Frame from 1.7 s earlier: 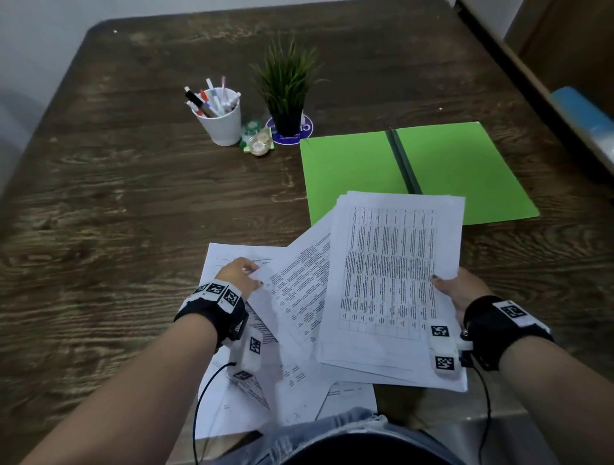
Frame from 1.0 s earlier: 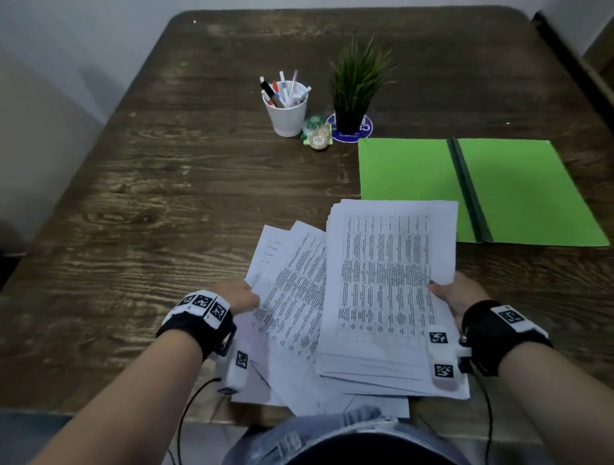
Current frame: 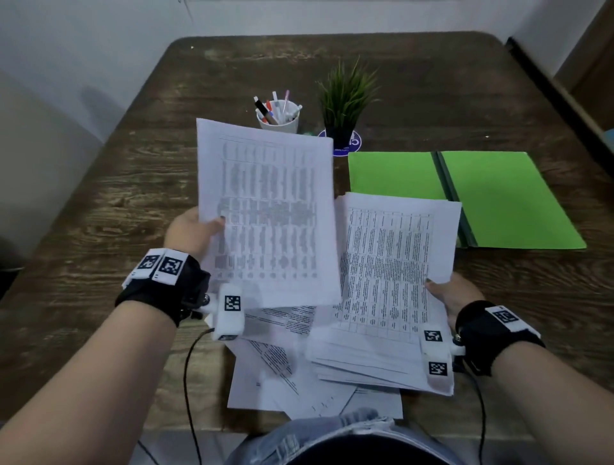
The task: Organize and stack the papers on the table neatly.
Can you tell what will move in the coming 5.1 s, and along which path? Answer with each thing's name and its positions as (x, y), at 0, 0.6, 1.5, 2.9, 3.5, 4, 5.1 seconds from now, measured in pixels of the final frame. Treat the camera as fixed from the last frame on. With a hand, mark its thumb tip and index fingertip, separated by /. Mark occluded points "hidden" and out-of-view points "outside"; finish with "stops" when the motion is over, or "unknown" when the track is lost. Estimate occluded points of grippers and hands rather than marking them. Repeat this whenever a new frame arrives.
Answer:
stack of printed papers: (386, 286) (375, 284) (421, 294) (434, 289) (431, 283) (406, 275) (357, 297)
printed paper sheet: (270, 215) (357, 282) hidden hidden hidden hidden hidden
printed paper sheet: (283, 320) (283, 320) (322, 301) (344, 310) (334, 305) (266, 242) (352, 288)
left hand: (222, 218)/(221, 212) (313, 267)/(301, 264) (310, 266)/(306, 246) (338, 281)/(330, 260) (319, 267)/(315, 259) (221, 220)/(219, 217) (334, 279)/(317, 259)
right hand: (418, 282)/(421, 277) (397, 276)/(400, 268) (458, 297)/(463, 289) (461, 277)/(466, 272) (457, 272)/(465, 271) (442, 276)/(441, 261) (397, 263)/(400, 280)

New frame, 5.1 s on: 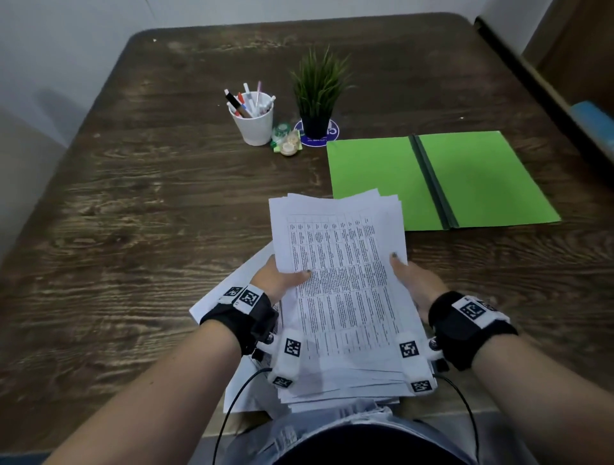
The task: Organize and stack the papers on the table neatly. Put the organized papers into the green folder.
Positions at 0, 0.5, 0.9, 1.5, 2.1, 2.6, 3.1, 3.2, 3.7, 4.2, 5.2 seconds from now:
stack of printed papers: (345, 288) (388, 284) (427, 273) (425, 274) (424, 276) (405, 276) (372, 290) (352, 281) (338, 266) (349, 181) (334, 203)
few loose printed sheets: (245, 369) (245, 369) (306, 342) (294, 326) (318, 350) (275, 279) (325, 227) (335, 242) hidden hidden hidden
left hand: (321, 272)/(303, 253) (313, 276)/(316, 263) (318, 301)/(321, 273) (287, 268)/(282, 265) (312, 308)/(305, 283) (252, 236)/(237, 220) (263, 190)/(261, 190) (275, 214)/(271, 219) (281, 242)/(273, 245) (276, 205)/(268, 187) (283, 222)/(276, 204)
right hand: (382, 251)/(386, 266) (426, 274)/(426, 265) (452, 269)/(458, 266) unknown

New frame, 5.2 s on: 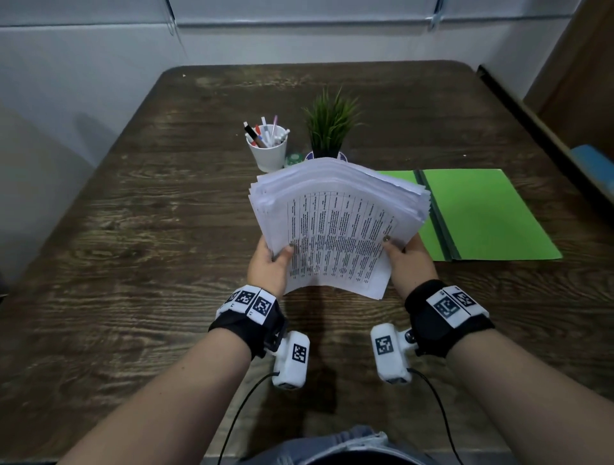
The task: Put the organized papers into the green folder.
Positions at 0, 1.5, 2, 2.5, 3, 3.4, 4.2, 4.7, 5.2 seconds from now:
stack of printed papers: (339, 230) (359, 230) (343, 254) (349, 249) (348, 245) (350, 241) (335, 277) (325, 299) (341, 269)
left hand: (290, 245)/(284, 228) (274, 237)/(262, 229) (289, 282)/(279, 269) (288, 265)/(272, 245) (297, 258)/(285, 247) (305, 257)/(291, 244) (288, 280)/(288, 262) (284, 257)/(276, 249) (293, 264)/(293, 258)
right hand: (383, 239)/(386, 224) (414, 255)/(420, 245) (402, 276)/(406, 261) (405, 261)/(409, 250) (396, 253)/(408, 243) (392, 251)/(403, 235) (402, 239)/(417, 203) (368, 270)/(364, 263) (381, 262)/(382, 260)

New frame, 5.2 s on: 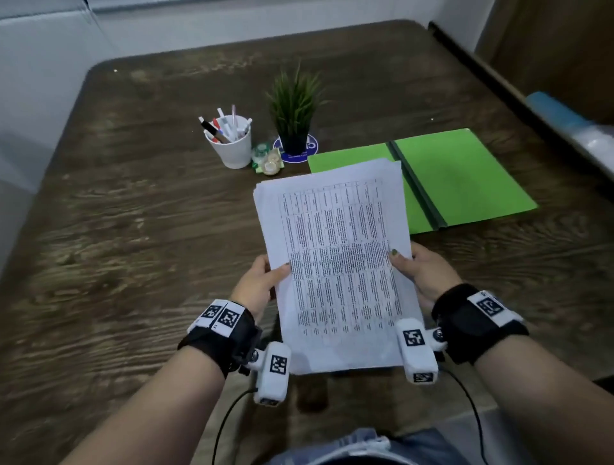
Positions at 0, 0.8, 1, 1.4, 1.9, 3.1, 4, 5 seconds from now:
stack of printed papers: (339, 264) (434, 228) (448, 223) (449, 224) (429, 222) (376, 243) (371, 249) hidden
green folder: (418, 184) (418, 184) (443, 135) (418, 168) (390, 199) (340, 185) (355, 176) (384, 238)
left hand: (287, 267)/(286, 260) (355, 229)/(346, 233) (362, 224)/(318, 233) (365, 232)/(319, 229) (296, 258)/(282, 246) (281, 260)/(277, 226) (364, 246)/(345, 210) (352, 328)/(344, 281)
right hand: (382, 252)/(378, 246) (471, 232)/(466, 218) (485, 230)/(483, 219) (490, 230)/(484, 218) (459, 228)/(456, 215) (409, 235)/(413, 227) (393, 233)/(401, 230) (422, 261)/(415, 237)

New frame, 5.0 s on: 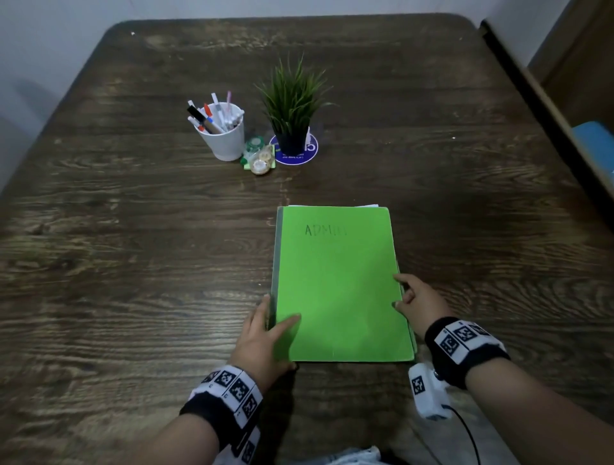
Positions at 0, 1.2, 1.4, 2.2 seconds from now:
green folder: (341, 283) (398, 206) (404, 202) (410, 200)
left hand: (297, 366)/(301, 311) (344, 264)/(356, 243) (351, 262)/(363, 237) (330, 256)/(345, 226)
right hand: (396, 304)/(395, 274) (418, 270)/(396, 239) (421, 266)/(400, 235) (391, 240)/(395, 219)

